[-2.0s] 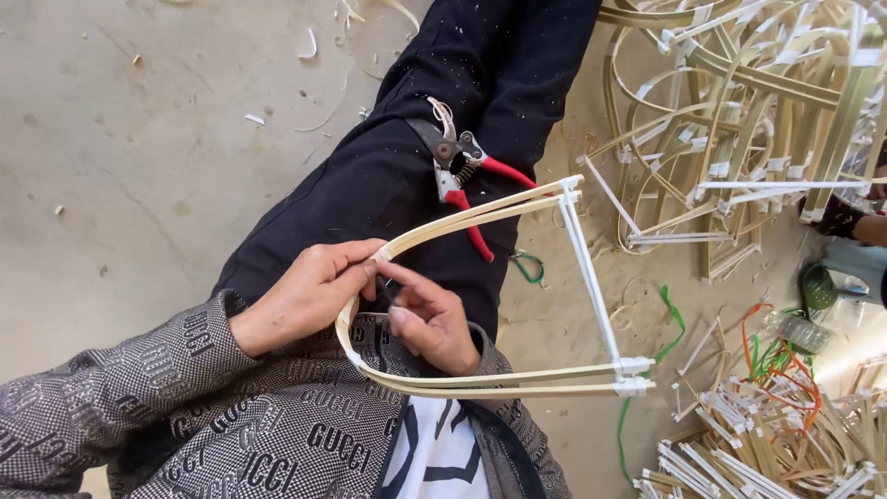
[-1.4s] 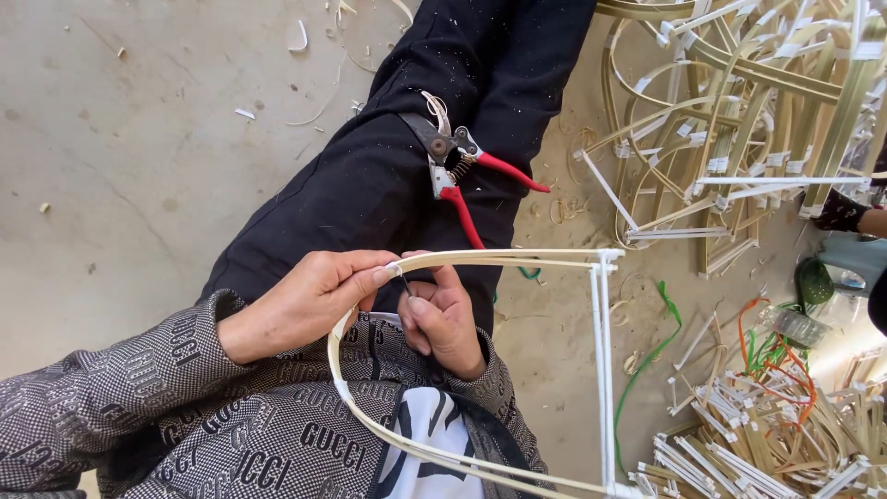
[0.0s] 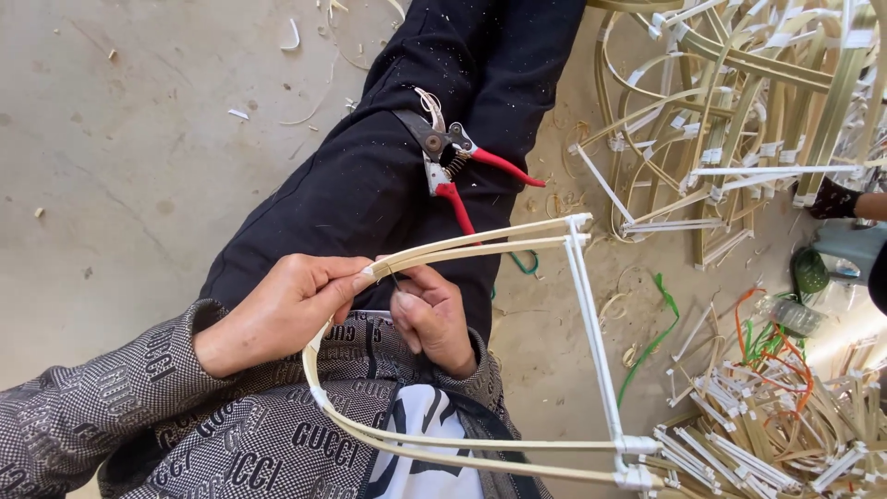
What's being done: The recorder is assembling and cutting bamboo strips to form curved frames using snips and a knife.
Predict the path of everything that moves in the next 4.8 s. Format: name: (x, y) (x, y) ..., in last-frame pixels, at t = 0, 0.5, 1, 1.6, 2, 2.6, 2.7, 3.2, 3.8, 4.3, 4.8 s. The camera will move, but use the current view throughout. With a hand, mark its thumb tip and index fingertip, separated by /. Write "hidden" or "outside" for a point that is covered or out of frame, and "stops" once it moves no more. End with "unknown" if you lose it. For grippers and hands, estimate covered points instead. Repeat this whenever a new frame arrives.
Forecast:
curved bamboo frame with white crossbars: (471, 245) (466, 238) (468, 242) (406, 296) (505, 219) (515, 233) (525, 234) (436, 262) (296, 209) (342, 412) (352, 420)
wooden-handled knife: (396, 283) (381, 289) (393, 276) (408, 260) (461, 357) (461, 357) (461, 357) (461, 357) (417, 327) (440, 346) (440, 346)
left hand: (359, 283)/(383, 267) (362, 279)/(385, 266) (363, 283)/(383, 278) (304, 162)/(324, 122) (316, 219)/(327, 159) (349, 308)/(377, 276) (350, 312)/(378, 283) (298, 204)/(308, 121) (398, 104)/(430, 66) (388, 310)/(404, 313) (381, 322)/(392, 324)
right hand: (398, 303)/(385, 259) (391, 304)/(383, 258) (394, 298)/(384, 254) (390, 272)/(402, 224) (430, 268)/(445, 204) (468, 231)/(451, 207) (469, 229)/(449, 211) (477, 250)/(472, 229) (392, 344)/(410, 290) (425, 299)/(424, 279) (407, 324)/(396, 319)

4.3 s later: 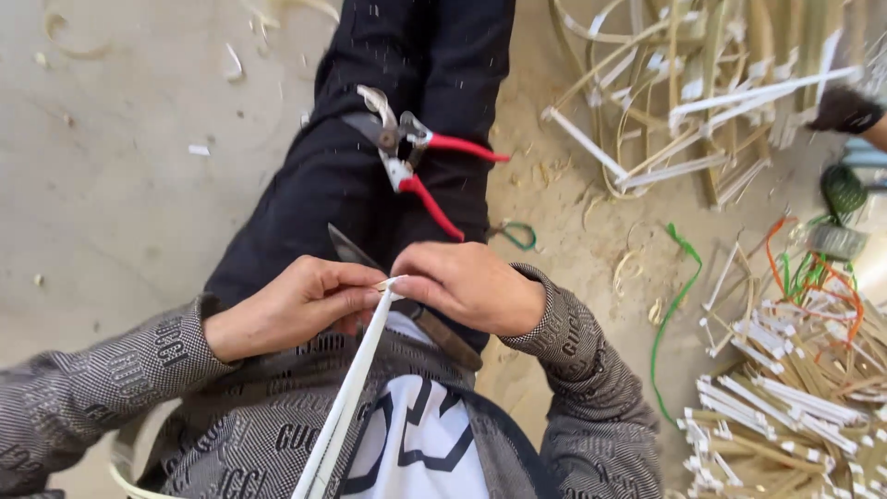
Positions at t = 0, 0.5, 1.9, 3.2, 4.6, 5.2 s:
curved bamboo frame with white crossbars: (340, 402) (355, 409) (291, 362) (341, 360) (327, 370) (347, 261)
red-handled snips: (406, 152) (406, 152) (415, 137) (411, 265) (432, 199) (479, 190)
left hand: (374, 295)/(395, 297) (372, 310)/(386, 310) (343, 248)/(365, 211) (344, 257)/(366, 234) (365, 281)/(396, 261) (203, 271)/(237, 136)
right hand: (402, 277)/(401, 258) (397, 307)/(388, 304) (423, 183)/(437, 107) (413, 290)/(411, 261) (419, 209)/(432, 191) (428, 205)/(434, 161)

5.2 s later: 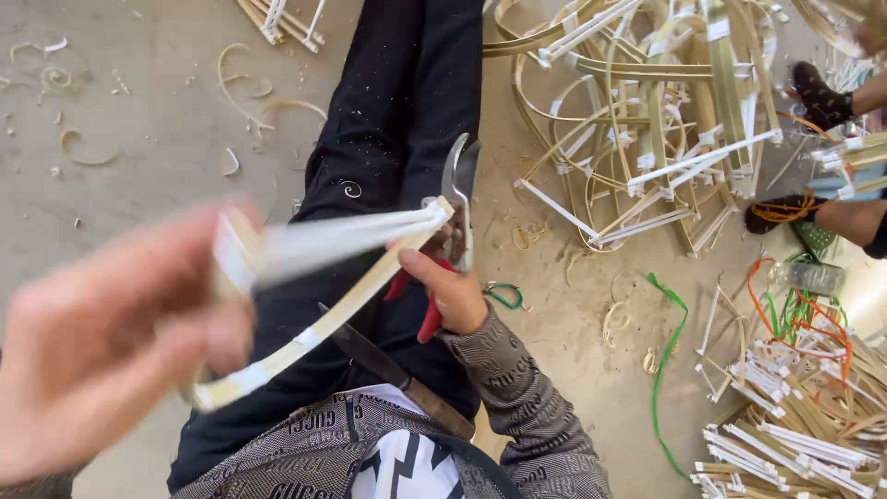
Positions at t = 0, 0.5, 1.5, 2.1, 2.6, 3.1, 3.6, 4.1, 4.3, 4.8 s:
curved bamboo frame with white crossbars: (333, 316) (349, 378) (339, 392) (322, 393) (260, 305) (273, 209) (340, 249) (331, 274) (385, 318) (425, 335)
red-handled snips: (446, 243) (424, 271) (386, 278) (396, 254) (382, 212) stops
wooden-handled knife: (398, 376) (398, 376) (398, 376) (398, 376) (398, 376) (344, 340) (402, 321) (427, 329) (422, 359) (351, 353)
left hand: (208, 335)/(234, 225) (363, 260)/(378, 240) (326, 280)/(346, 243) (326, 280)/(349, 252) (119, 148)/(138, 103) (20, 172)/(151, 194) (201, 226)/(235, 309) (302, 308)/(332, 302) (306, 288)/(337, 270) (322, 288)/(352, 278)
right hand: (405, 260)/(408, 221) (380, 296)/(382, 256) (397, 301)/(389, 235) (392, 263)/(394, 237) (396, 308)/(389, 248) (357, 339)/(350, 327) (381, 263)/(358, 249) (403, 275)/(383, 239) (397, 309)/(361, 295) (346, 349)/(341, 307)

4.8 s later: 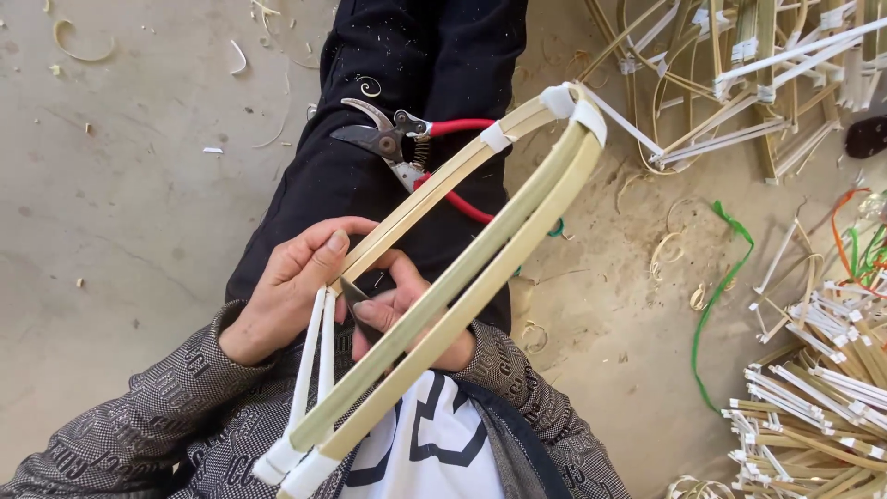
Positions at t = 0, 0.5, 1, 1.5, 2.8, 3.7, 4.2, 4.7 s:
curved bamboo frame with white crossbars: (450, 298) (458, 341) (479, 360) (432, 245) (417, 257) (396, 272) (401, 272) (413, 273)
wooden-handled knife: (367, 316) (370, 327) (406, 320) (405, 332) (400, 329) (428, 314) (426, 333) (372, 361)
left hand: (339, 239)/(374, 228) (340, 232)/(371, 242) (314, 251)/(345, 257) (333, 268)/(361, 277) (319, 290)/(351, 293) (309, 301)/(346, 304) (338, 297)/(362, 307) (342, 291)/(381, 287)
right hand: (363, 307)/(360, 258) (355, 309)/(355, 235) (393, 289)/(388, 251) (399, 303)/(386, 282) (400, 310)/(388, 283) (438, 279)/(429, 263) (435, 297)/(437, 255) (375, 339)/(380, 279)

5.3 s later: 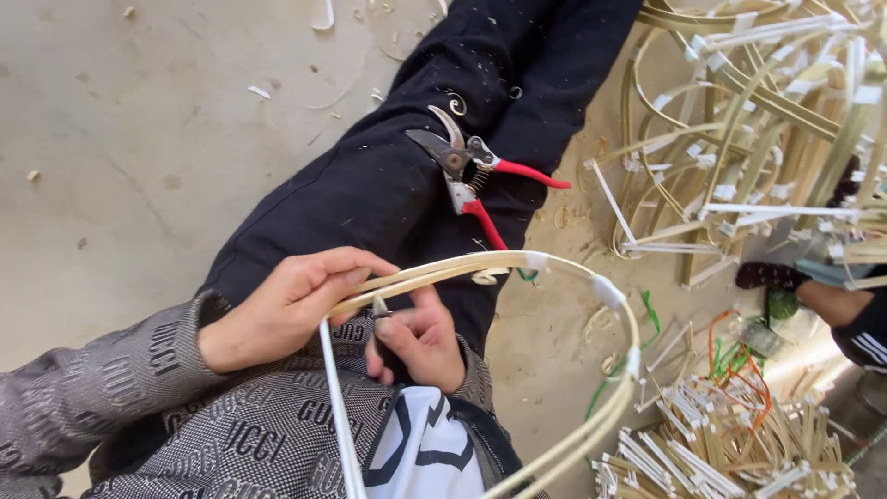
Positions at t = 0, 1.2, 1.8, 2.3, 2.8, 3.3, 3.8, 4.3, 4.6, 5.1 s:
curved bamboo frame with white crossbars: (443, 269) (395, 292) (375, 286) (343, 358) (306, 339) (307, 283) (325, 289) (293, 310) (327, 346) (352, 380)
wooden-handled knife: (388, 347) (411, 341) (409, 327) (369, 288) hidden hidden hidden (436, 315) (446, 343) (454, 344)
left hand: (361, 277)/(393, 278) (304, 310)/(340, 304) (282, 311)/(322, 290) (312, 295)/(339, 274) (299, 307)/(325, 295) (304, 298)/(339, 292) (317, 291)/(325, 294) (291, 311)/(321, 285) (312, 301)/(339, 281) (293, 297)/(322, 269)
right hand: (391, 319)/(397, 268) (406, 315)/(393, 302) (409, 293)/(398, 282) (357, 293)/(348, 274) (383, 286)/(374, 273) (436, 284)/(458, 244) (423, 275)/(418, 235) (426, 276)/(412, 227) (433, 270)/(411, 240) (427, 270)/(399, 245)

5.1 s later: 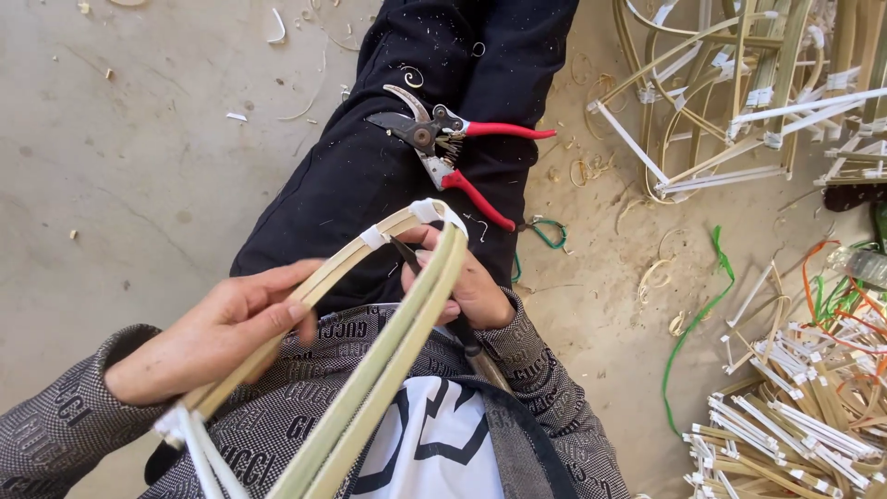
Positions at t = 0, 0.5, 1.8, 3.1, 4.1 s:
curved bamboo frame with white crossbars: (374, 374) (276, 320) (342, 355) (318, 307) (356, 342)
wooden-handled knife: (457, 322) (434, 300) (447, 341) (447, 341) (435, 332)
left hand: (299, 304)/(329, 274) (337, 256)/(357, 212) (363, 262)/(384, 239) (364, 247)/(384, 230) (370, 238)/(393, 220)
right hand: (423, 253)/(395, 235) (413, 260)/(388, 224) (406, 242)/(418, 213) (394, 232)/(399, 217) (396, 235)/(406, 225)

